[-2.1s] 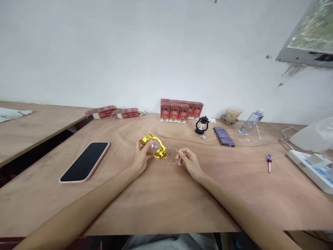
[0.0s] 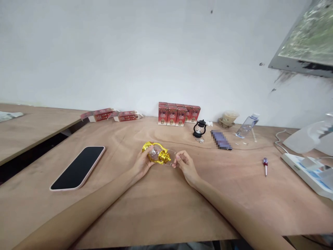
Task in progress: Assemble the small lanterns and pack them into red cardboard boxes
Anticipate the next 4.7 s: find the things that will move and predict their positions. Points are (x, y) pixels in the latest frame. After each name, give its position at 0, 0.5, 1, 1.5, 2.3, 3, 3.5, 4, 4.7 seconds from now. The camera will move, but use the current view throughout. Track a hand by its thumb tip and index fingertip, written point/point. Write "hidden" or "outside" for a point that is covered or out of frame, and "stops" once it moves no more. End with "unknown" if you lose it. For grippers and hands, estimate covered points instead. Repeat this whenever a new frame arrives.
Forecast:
small gold lantern: (157, 153) (158, 154) (158, 152) (159, 154) (157, 152) (169, 141) (165, 147) (168, 134) (189, 137)
thin wire lantern handle: (173, 158) (173, 157) (175, 155) (174, 156) (173, 153) (183, 140) (178, 143) hidden hidden
left hand: (155, 146)/(155, 146) (156, 147)/(154, 143) (154, 146)/(155, 145) (157, 147)/(156, 145) (155, 149)/(147, 144) (168, 146)/(160, 139) (165, 147)/(159, 144) (166, 139)/(163, 137) (130, 123)/(128, 122)
right hand: (177, 155)/(178, 158) (177, 155)/(178, 157) (178, 153)/(179, 155) (177, 154)/(178, 156) (172, 149)/(174, 151) (184, 138)/(182, 139) (180, 140)/(178, 142) (175, 140)/(178, 133) (184, 138)/(189, 135)

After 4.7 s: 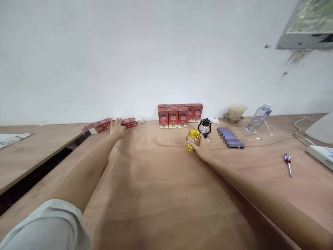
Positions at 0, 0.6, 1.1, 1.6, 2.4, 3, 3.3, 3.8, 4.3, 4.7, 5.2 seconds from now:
red cardboard box: (129, 123) (155, 147) (158, 161) (161, 165) (165, 155) (170, 153) (172, 156) (171, 156) (168, 156) (166, 157) (158, 163)
left hand: (130, 131)/(129, 130) (139, 154)/(139, 150) (169, 172)/(166, 151) (175, 172)/(161, 148) (164, 169)/(164, 153) (163, 171)/(171, 158) (165, 170)/(170, 155) (163, 170)/(169, 161) (162, 169)/(173, 162) (165, 170)/(169, 161) (167, 170)/(164, 169)
right hand: (188, 142)/(193, 137) (181, 162)/(187, 143) (178, 168)/(169, 157) (183, 168)/(174, 158) (183, 164)/(173, 161) (174, 164)/(175, 167) (176, 163)/(178, 165) (177, 161)/(178, 163) (179, 164)/(181, 157) (180, 162)/(176, 161) (178, 167)/(173, 157)

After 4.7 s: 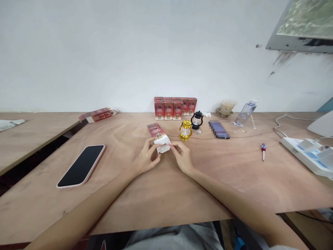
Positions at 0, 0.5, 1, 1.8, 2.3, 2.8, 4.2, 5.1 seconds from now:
small gold lantern: (185, 130) (185, 130) (185, 130) (185, 130) (185, 130) (185, 130) (185, 129) (164, 120)
red cardboard box: (159, 137) (152, 141) (150, 143) (151, 145) (150, 147) (150, 147) (162, 147) (164, 147)
left hand: (159, 154)/(163, 146) (161, 154)/(158, 153) (159, 153)/(163, 146) (162, 160)/(165, 149) (161, 157)/(163, 148) (161, 158)/(162, 148) (162, 160)/(158, 145) (164, 160)/(160, 145)
right hand: (172, 147)/(169, 147) (170, 151)/(166, 143) (169, 148)/(169, 146) (164, 156)/(167, 153) (165, 155)/(168, 152) (164, 155)/(167, 153) (181, 131)/(188, 123) (158, 126)/(166, 116)

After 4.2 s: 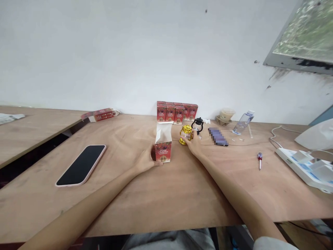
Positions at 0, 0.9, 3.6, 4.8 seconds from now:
small gold lantern: (186, 135) (168, 125) hidden hidden
left hand: (163, 163)/(159, 148) (165, 164)/(161, 149) (167, 169)/(166, 150) (167, 168)/(164, 149)
right hand: (183, 136)/(189, 128) (163, 130)/(170, 121) (170, 143)/(159, 132) (162, 158)/(157, 138)

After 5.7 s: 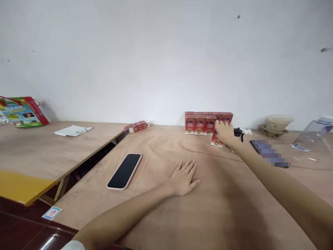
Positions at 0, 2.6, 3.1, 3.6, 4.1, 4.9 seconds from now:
small black lantern: (238, 134) (225, 152) (236, 150) (239, 145) (236, 147) (228, 150)
red cardboard box: (219, 135) (223, 124) stops
left hand: (200, 181)/(197, 165) (204, 169)/(198, 158) (213, 170)/(212, 165) (211, 171)/(214, 169) (209, 170)/(212, 167) (211, 167)/(210, 165)
right hand: (219, 131)/(217, 126) (211, 156)/(213, 151) (221, 152)/(221, 150) (227, 151)/(228, 152) (225, 151)/(227, 153) (225, 150)/(222, 153)

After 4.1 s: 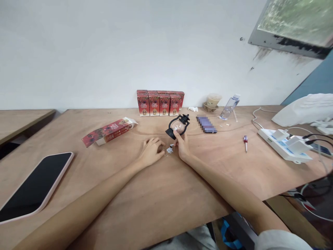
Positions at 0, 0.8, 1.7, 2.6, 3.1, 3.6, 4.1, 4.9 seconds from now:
small black lantern: (177, 126) (172, 130) (152, 135) (156, 136) (160, 140) (162, 139) (163, 140) (161, 144)
left hand: (163, 151)/(166, 148) (165, 147)/(165, 146) (160, 138)/(154, 129) (162, 140)/(156, 133) (164, 145)/(162, 135) (162, 146)/(163, 130) (162, 147)/(160, 131) (163, 147)/(159, 138)
right hand: (175, 131)/(177, 132) (175, 130)/(174, 133) (168, 142)/(164, 140) (172, 138)/(174, 137) (167, 144)/(164, 143) (168, 141)/(167, 141) (171, 140)/(167, 141) (166, 146)/(164, 147)

